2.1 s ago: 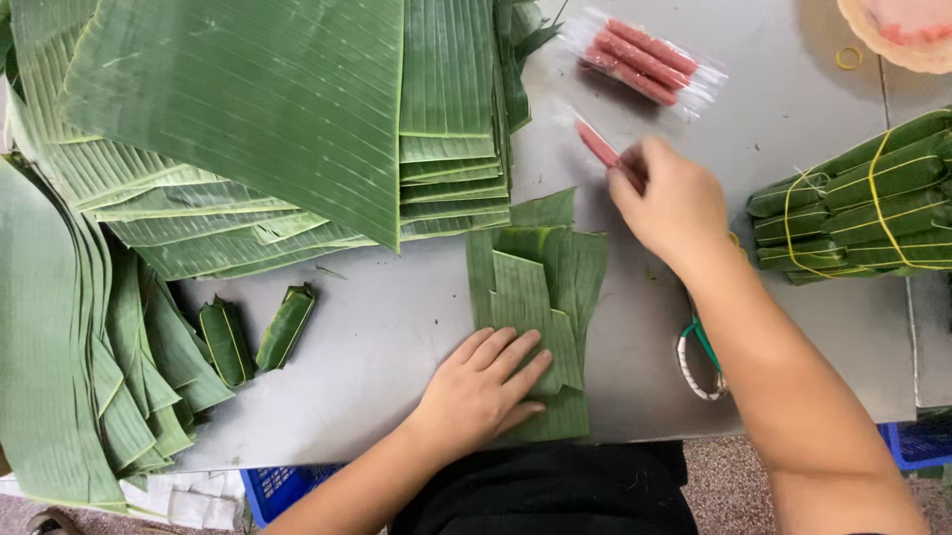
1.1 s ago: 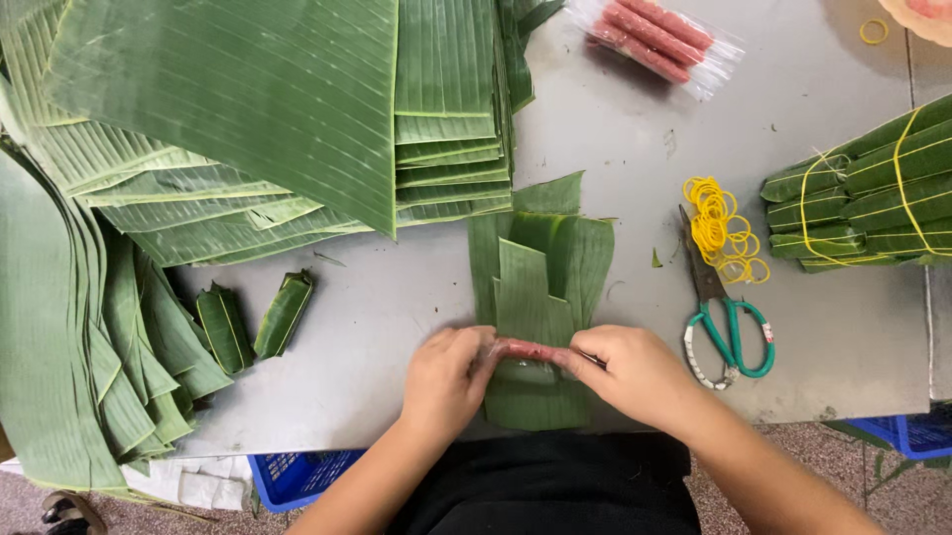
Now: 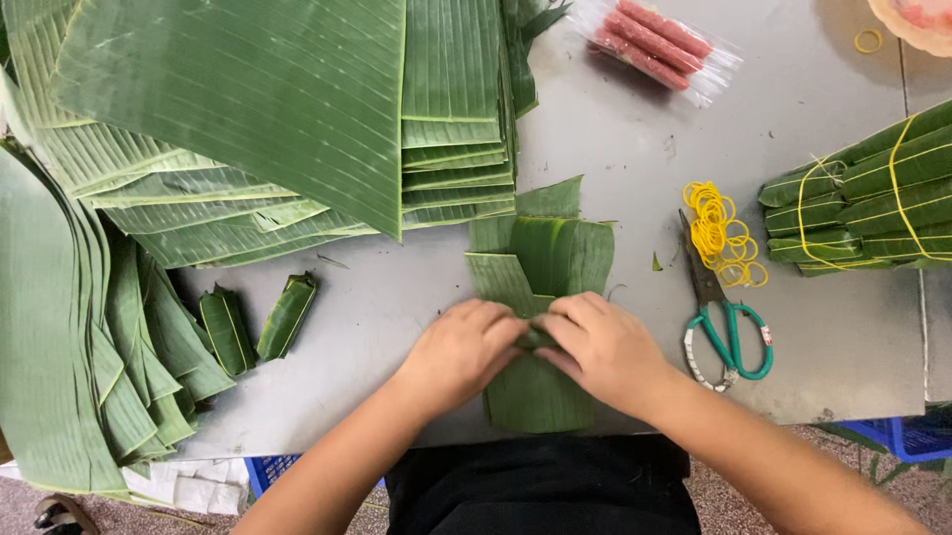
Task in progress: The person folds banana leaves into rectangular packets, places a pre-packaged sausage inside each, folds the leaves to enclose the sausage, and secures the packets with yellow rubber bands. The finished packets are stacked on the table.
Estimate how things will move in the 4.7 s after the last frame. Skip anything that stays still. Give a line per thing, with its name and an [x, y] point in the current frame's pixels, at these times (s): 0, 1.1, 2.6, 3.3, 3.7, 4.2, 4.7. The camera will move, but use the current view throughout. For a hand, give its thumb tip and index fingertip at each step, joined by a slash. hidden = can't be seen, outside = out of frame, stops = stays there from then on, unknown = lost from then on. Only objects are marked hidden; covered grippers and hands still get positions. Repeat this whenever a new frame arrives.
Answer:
banana leaf packet: [533, 320] [534, 348] [535, 360] [535, 363] [535, 343] [534, 339] [535, 307]
left hand: [514, 352]/[516, 325] [521, 441]/[536, 414] [517, 434]/[542, 387] [530, 419]/[544, 386] [529, 343]/[529, 321] [524, 360]/[524, 337] [524, 331]/[519, 311]
right hand: [543, 352]/[541, 321] [572, 431]/[538, 352] [568, 438]/[543, 355] [567, 416]/[544, 357] [551, 380]/[546, 344] [546, 358]/[547, 332] [541, 326]/[539, 293]

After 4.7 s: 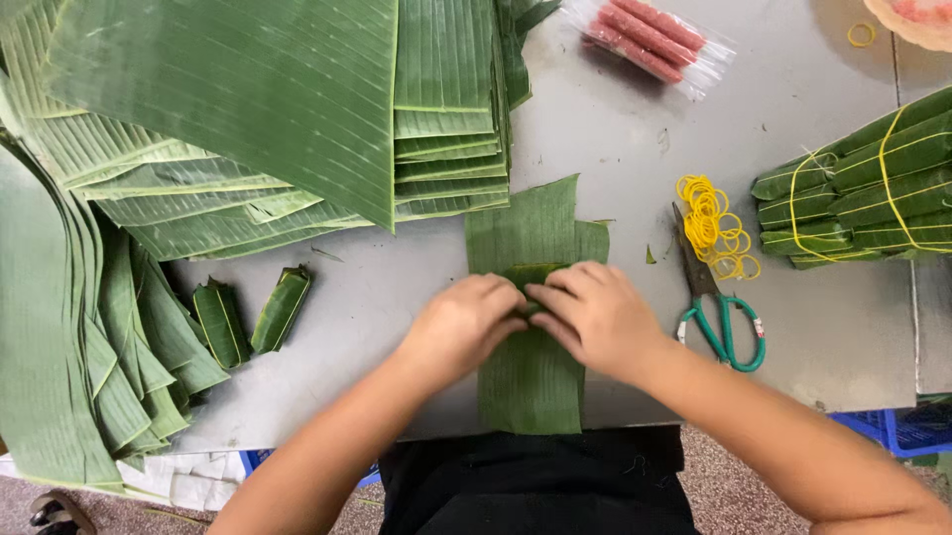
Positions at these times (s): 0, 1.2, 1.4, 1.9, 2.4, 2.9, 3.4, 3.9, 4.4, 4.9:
banana leaf packet: [530, 300] [517, 305] [527, 341] [518, 335] [508, 368] [529, 400] [518, 348] [554, 362] [577, 390] [582, 387]
left hand: [519, 325]/[514, 305] [520, 322]/[514, 275] [533, 367]/[537, 313] [537, 373]/[525, 299] [525, 433]/[504, 287] [514, 397]/[561, 342] [527, 410]/[507, 292] [519, 386]/[545, 350] [561, 433]/[551, 329] [561, 443]/[554, 322]
right hand: [536, 321]/[534, 288] [552, 305]/[539, 249] [553, 324]/[520, 273] [540, 414]/[511, 337] [552, 443]/[516, 333] [534, 389]/[520, 377] [564, 382]/[548, 333] [563, 375]/[540, 364] [567, 352]/[559, 335] [714, 242]/[727, 234]

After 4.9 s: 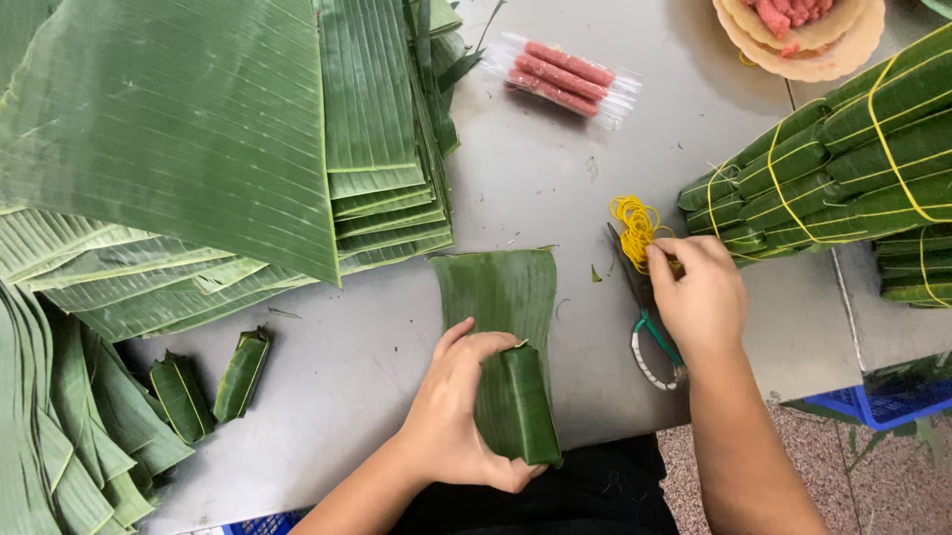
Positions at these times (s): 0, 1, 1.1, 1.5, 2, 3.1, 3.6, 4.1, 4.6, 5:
banana leaf packet: [530, 404] [405, 365] [416, 359] [345, 367] [408, 382] [97, 405] stops
yellow rubber band: hidden [446, 337] [453, 336] [467, 371] [453, 369] hidden hidden hidden hidden hidden
large dark green banana leaf: [186, 126] [186, 126] [186, 126] [186, 126] [186, 126] [215, 169] [334, 285] [463, 210] [389, 303] [325, 335]
left hand: [534, 461]/[510, 343] [455, 394]/[420, 296] [462, 388]/[446, 300] [441, 375]/[361, 296] [483, 407]/[408, 309] [259, 378]/[229, 328] [310, 333]/[325, 305] outside [66, 366]/[9, 371] [341, 338]/[360, 313]
right hand: [655, 246]/[666, 237] [486, 412]/[497, 412] [482, 398]/[500, 394] [552, 413]/[507, 394] [492, 410]/[463, 375] [383, 314]/[391, 326] [431, 313]/[416, 304] [540, 286]/[525, 330] [436, 384]/[422, 393] [407, 371]/[398, 360]

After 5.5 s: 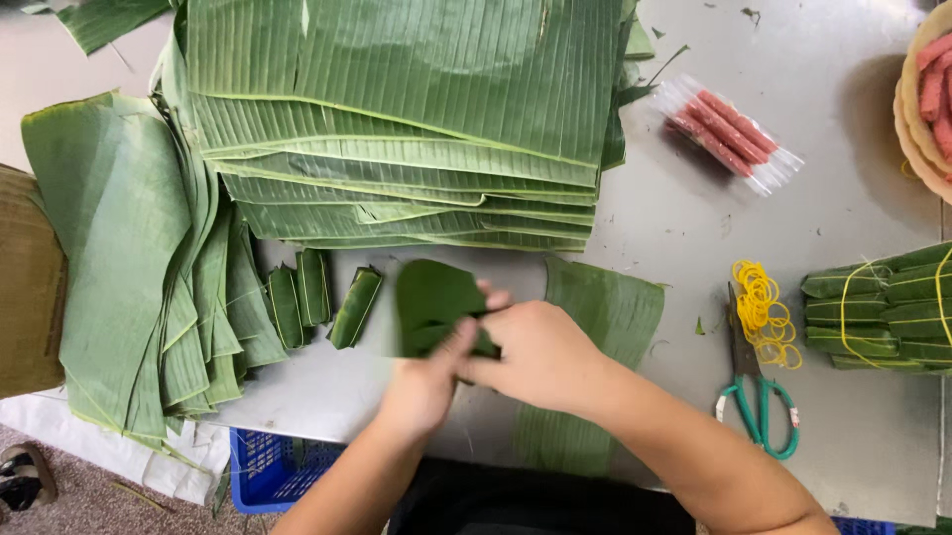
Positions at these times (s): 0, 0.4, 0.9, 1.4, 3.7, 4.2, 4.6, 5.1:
large dark green banana leaf: [440, 309] [351, 295] [364, 289] hidden hidden hidden hidden hidden
pale green banana leaf sheet: [446, 74] [445, 61] [460, 30] [390, 173] [441, 127] [611, 186] [605, 89] [497, 89]
left hand: [423, 303]/[457, 271] [389, 304]/[401, 265] [389, 276]/[414, 249] [327, 247]/[354, 216] [108, 239]/[115, 216] [213, 267]/[203, 246] [234, 283]/[228, 258] [339, 286]/[321, 245]
right hand: [452, 363]/[480, 352] [493, 151]/[512, 89] outside [471, 276]/[456, 263] [420, 215]/[401, 248] [617, 226]/[596, 221] [612, 110]/[562, 111] [434, 198]/[402, 169]

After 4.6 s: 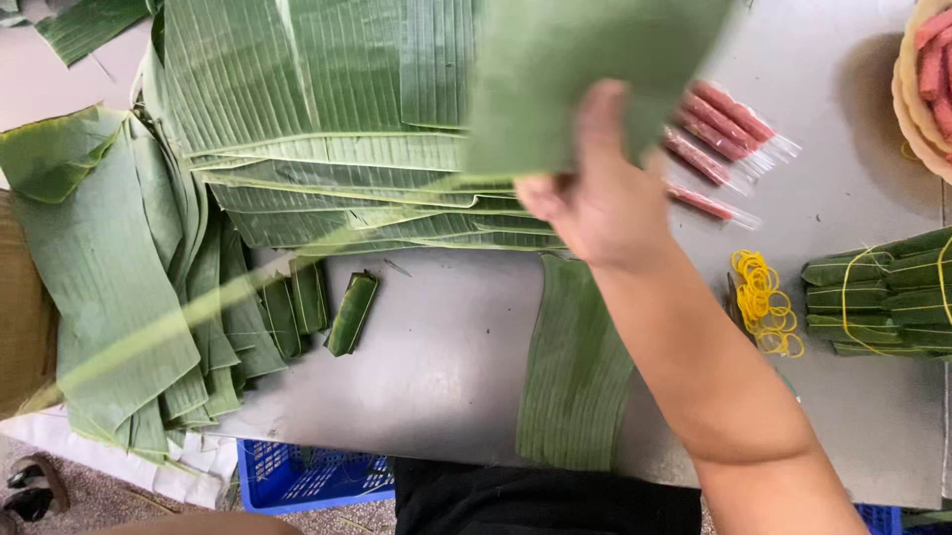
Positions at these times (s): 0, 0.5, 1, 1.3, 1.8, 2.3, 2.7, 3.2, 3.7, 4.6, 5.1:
pale green banana leaf sheet: [588, 82] [481, 92] stops
plastic-wrapped pink sausage: [699, 202] [699, 202] [699, 202] [699, 202] [699, 202] [682, 191] [593, 359] [590, 351] hidden hidden hidden
banana leaf packet: hidden hidden [370, 284] [524, 303] [550, 351] [604, 320] [604, 320] [604, 320] [601, 327] [585, 310] [581, 365]
left hand: [221, 290]/[214, 265] [327, 290]/[307, 249] [371, 292]/[384, 258] [523, 328]/[550, 319] [525, 315]/[543, 320] [548, 464]/[586, 397] [562, 382]/[563, 349] [536, 350]/[521, 353] [569, 351]/[571, 331] [534, 441]/[560, 416] [549, 423]/[565, 387]
right hand: [597, 103]/[546, 106] [419, 197]/[387, 169] [467, 83]/[526, 32] [513, 310]/[499, 238] [636, 274]/[639, 252] [673, 232]/[685, 227] [599, 375]/[583, 350] [609, 368]/[619, 369] [594, 355]/[593, 330] [586, 339]/[586, 310] [593, 436]/[574, 364]

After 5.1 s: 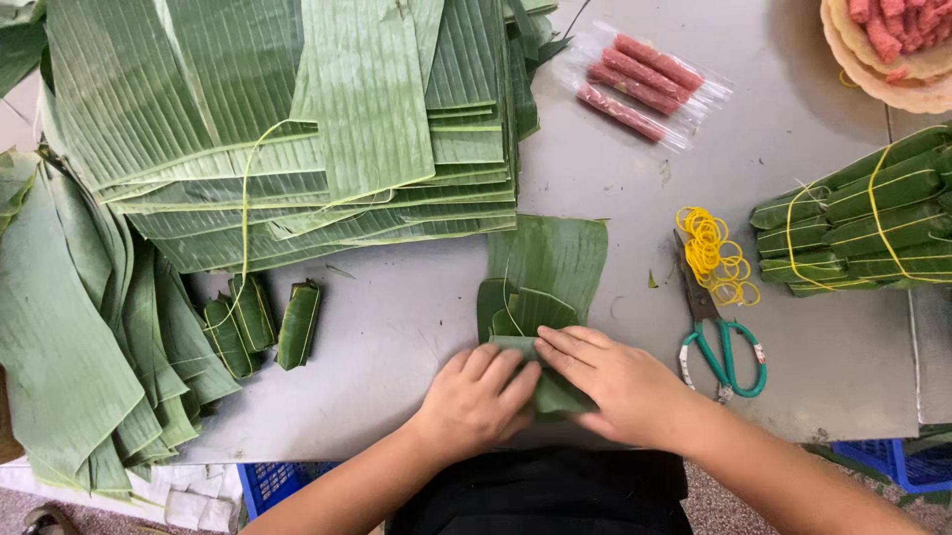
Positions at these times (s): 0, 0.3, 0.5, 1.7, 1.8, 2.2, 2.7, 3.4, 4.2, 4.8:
banana leaf packet: [533, 349] [538, 331] [534, 332] [541, 282] [535, 289] [529, 266] [514, 329] [535, 369] [538, 391] [549, 350]
left hand: [524, 405]/[535, 368] [524, 330]/[523, 320] [525, 334]/[522, 320] [528, 300]/[533, 275] [526, 312]/[529, 284] [514, 290]/[513, 246] [526, 333]/[529, 300] [533, 428]/[525, 298] [510, 381]/[559, 331] [544, 416]/[539, 322]
right hand: [570, 413]/[544, 343] [560, 343]/[564, 312] [553, 373]/[547, 334] [553, 302]/[549, 267] [552, 310]/[547, 275] [543, 287]/[535, 250] [539, 341]/[540, 286] [546, 418]/[536, 331] [530, 398]/[522, 378] [559, 363]/[559, 320]

